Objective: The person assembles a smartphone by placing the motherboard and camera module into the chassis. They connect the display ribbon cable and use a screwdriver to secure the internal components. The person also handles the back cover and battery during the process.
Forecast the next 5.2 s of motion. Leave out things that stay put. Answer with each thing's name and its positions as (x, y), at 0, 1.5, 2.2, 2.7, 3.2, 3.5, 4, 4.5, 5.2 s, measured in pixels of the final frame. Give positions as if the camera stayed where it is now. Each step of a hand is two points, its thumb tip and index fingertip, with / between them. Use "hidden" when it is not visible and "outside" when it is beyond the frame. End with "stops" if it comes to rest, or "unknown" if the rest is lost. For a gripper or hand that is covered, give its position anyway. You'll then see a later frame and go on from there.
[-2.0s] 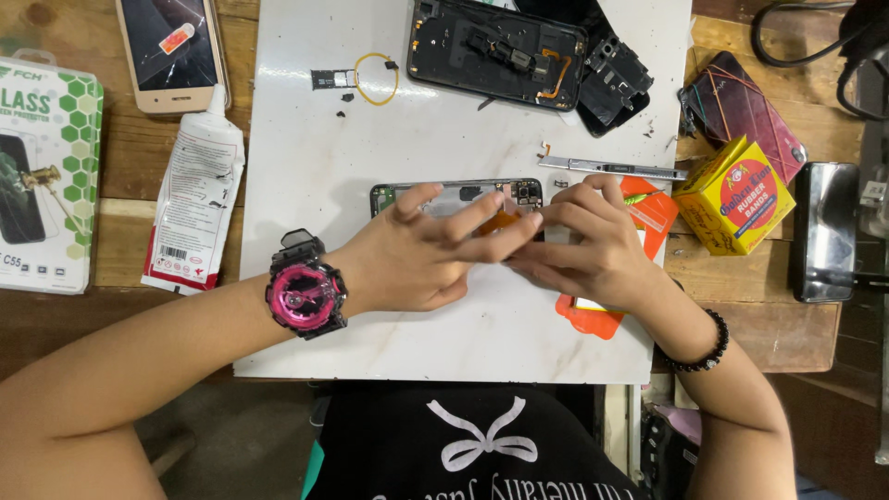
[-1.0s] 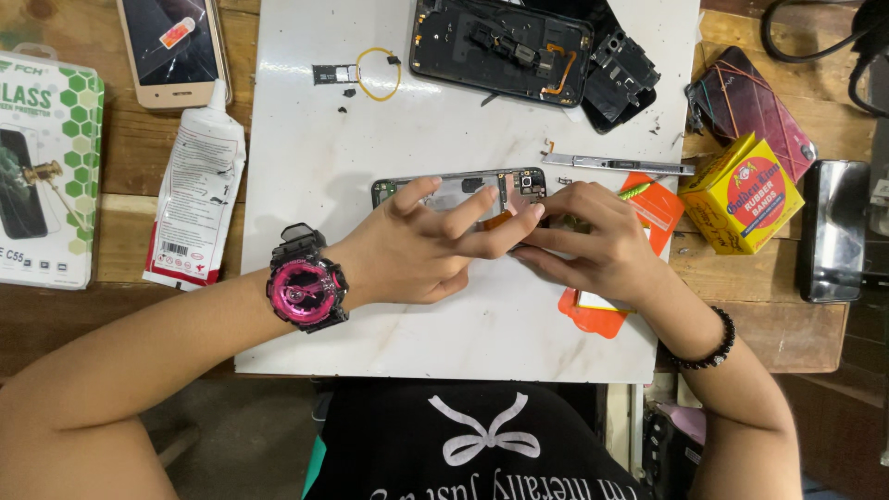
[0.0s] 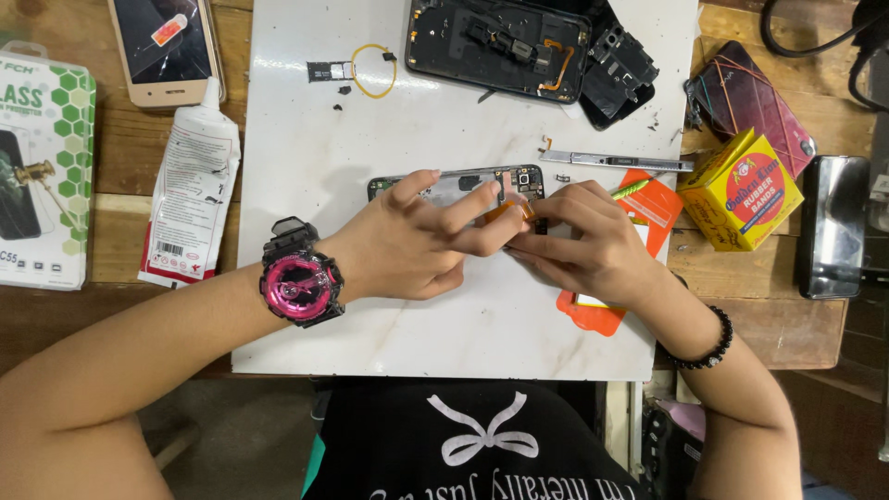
left hand: (473, 259)/(450, 234) (473, 246)/(486, 224) (465, 233)/(473, 221) (470, 243)/(488, 220) (478, 246)/(474, 228) (477, 245)/(469, 231) (477, 244)/(469, 230) (479, 243)/(478, 225) (469, 241)/(471, 222)
right hand: (522, 258)/(515, 241) (514, 249)/(513, 230) stops

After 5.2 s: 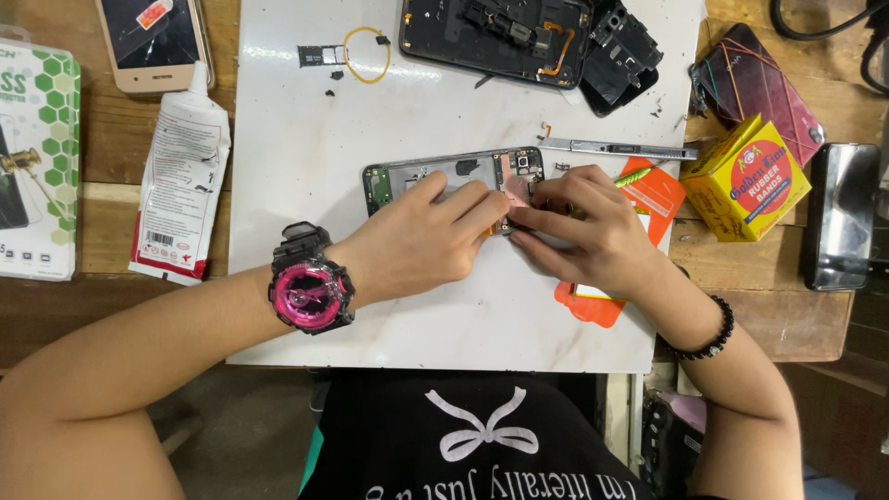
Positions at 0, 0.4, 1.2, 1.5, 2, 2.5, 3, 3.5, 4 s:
left hand: (467, 231)/(469, 211) (466, 230)/(465, 216) (440, 223)/(465, 210) (430, 221)/(456, 206) (433, 213)/(458, 199) (428, 217)/(462, 200) stops
right hand: (518, 237)/(517, 214) (515, 239)/(514, 224) (537, 213)/(537, 200) (515, 210)/(515, 196) (507, 204)/(500, 187) (516, 207)/(505, 191) (530, 220)/(522, 206) (537, 220)/(525, 212) (620, 109)/(622, 104)

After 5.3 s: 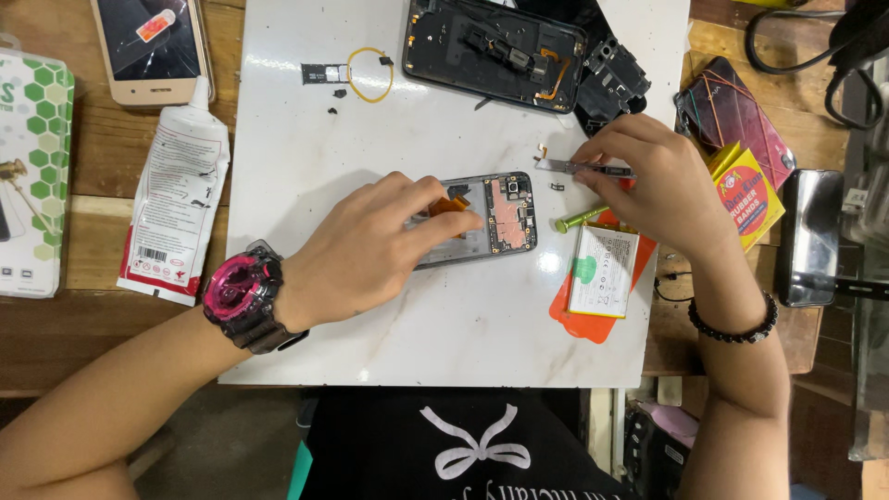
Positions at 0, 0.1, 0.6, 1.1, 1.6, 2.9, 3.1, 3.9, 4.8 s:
black phone back cover: (493, 54) (493, 54) (493, 54) (493, 54) (493, 54) (497, 47) (500, 51) (609, 13) (547, 34)
small black speaker module: (500, 53) (500, 53) (500, 53) (501, 51) (603, 57) (465, 137) stops
left hand: (418, 241)/(468, 222) (414, 245)/(469, 223) (420, 252)/(472, 224) (418, 240)/(493, 213) (426, 244)/(453, 229) (423, 255)/(464, 232) (435, 261)/(468, 229) (400, 203)/(418, 171) (465, 100)/outside
right hand: (579, 175)/(580, 158) (580, 177)/(583, 161) (565, 119)/(574, 106) (538, 72)/(537, 56) (578, 28)/(573, 31) (531, 112)/outside (536, 116)/outside (638, 72)/outside (599, 101)/(658, 14)

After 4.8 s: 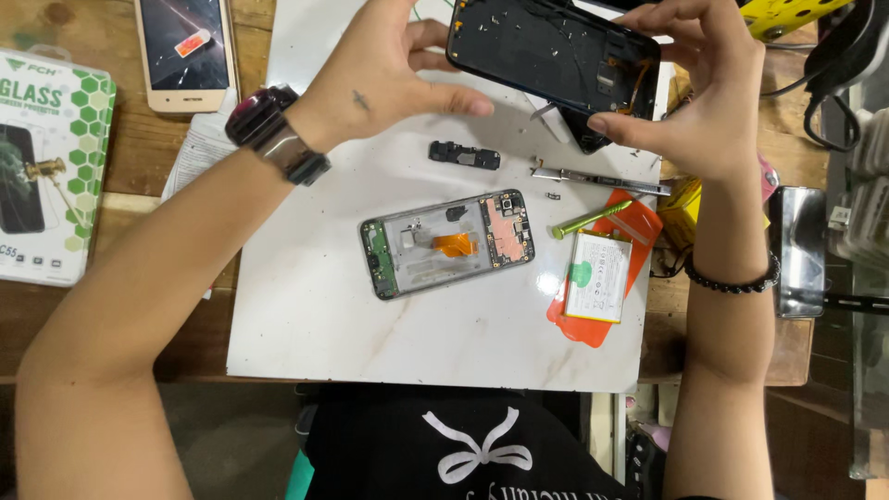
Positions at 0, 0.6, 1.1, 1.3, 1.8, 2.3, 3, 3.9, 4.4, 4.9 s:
black phone back cover: (553, 57) (542, 47) (538, 31) (481, 18) (373, 8) (378, 27) (379, 27) (388, 24) (388, 27) (388, 32)
black screen panel with plastic board cover: (586, 131) (586, 131) (586, 131) (586, 131) (599, 34) (700, 53) (688, 48) (624, 32) stops
green precision screwdriver: (594, 217) (594, 217) (594, 217) (594, 217) (594, 217) (594, 217) (594, 217) (600, 215) (688, 46) (642, 44)
left hand: (476, 115)/outside (478, 90)/outside (472, 78)/(473, 1) (426, 72)/outside (348, 78)/outside (349, 99)/outside (362, 104)/(285, 14) (362, 105)/(297, 5) (365, 104)/(299, 11) (364, 105)/(305, 13)
right hand: (601, 118)/(655, 40) (574, 100)/(620, 19) (580, 96)/outside (595, 100)/outside (595, 104)/(634, 11) (683, 79)/(729, 0) (679, 69)/(692, 35) (602, 224)/(606, 207) (677, 48)/(736, 16) (646, 42)/(684, 16)

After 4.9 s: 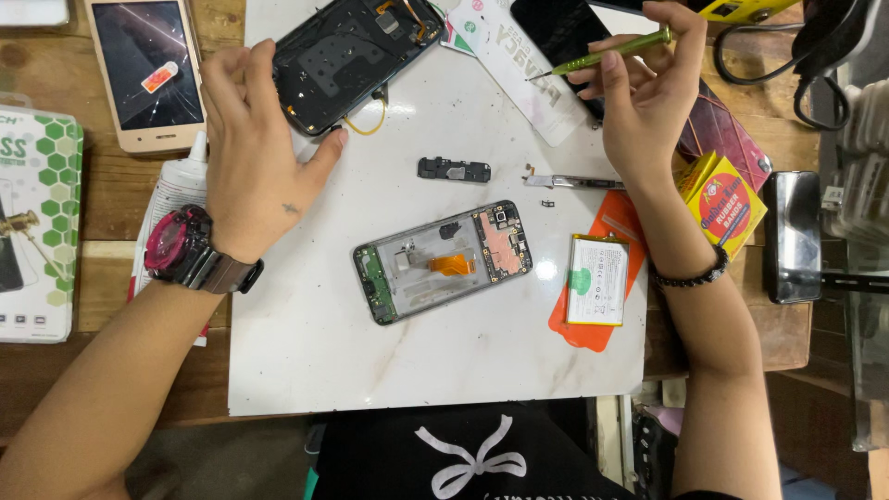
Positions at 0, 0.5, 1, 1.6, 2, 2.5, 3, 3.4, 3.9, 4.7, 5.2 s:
green precision screwdriver: (608, 54) (629, 88) (596, 196) (590, 201) (590, 200) (589, 203) (586, 197) (584, 199) (582, 201) stops
left hand: (336, 134)/(265, 50) (336, 135)/(271, 42) (471, 331)/(493, 258) (478, 338)/(505, 258) (468, 324)/(503, 258) (460, 302)/(502, 255) (461, 305)/(498, 262) (462, 304)/(500, 261) (457, 304)/(503, 261) (460, 312)/(503, 261) (458, 314)/(497, 259)
right hand: (613, 49)/(648, 22) (630, 85)/(668, 45) (605, 193)/(637, 145) (597, 197)/(627, 155) (597, 195)/(626, 151) (593, 197)/(622, 154) (590, 190)/(619, 157) (586, 191)/(615, 159) (583, 192)/(613, 159) (593, 190)/(628, 162) (588, 199)/(625, 169)

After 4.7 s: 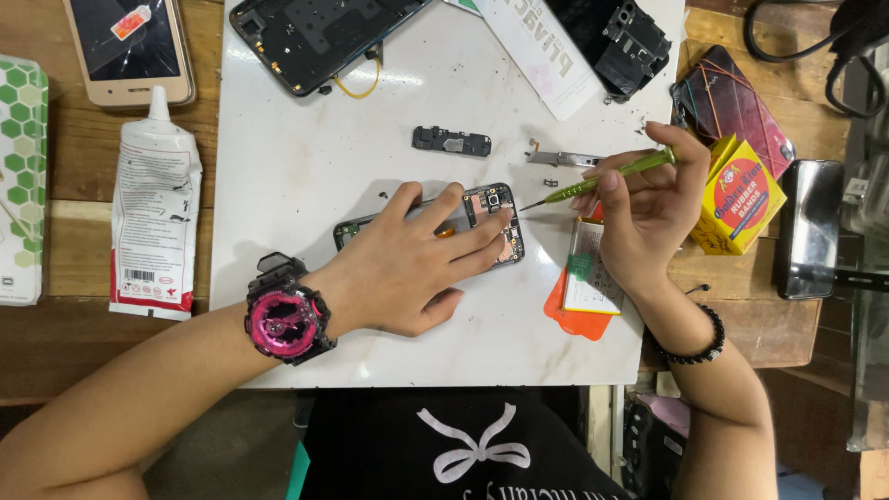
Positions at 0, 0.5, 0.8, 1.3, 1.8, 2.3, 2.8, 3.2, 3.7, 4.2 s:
green precision screwdriver: (601, 179) (599, 186) (597, 187) (594, 188) (595, 189) (584, 209) (546, 200) (549, 215) (536, 217) (557, 204)
right hand: (609, 170)/(650, 141) (602, 179)/(647, 149) (598, 182)/(642, 151) (596, 184)/(639, 153) (598, 183)/(641, 153) (576, 202)/(626, 164) (525, 198)/(541, 169) (525, 222)/(565, 196) (546, 228)/(559, 215) (541, 215)/(564, 179)

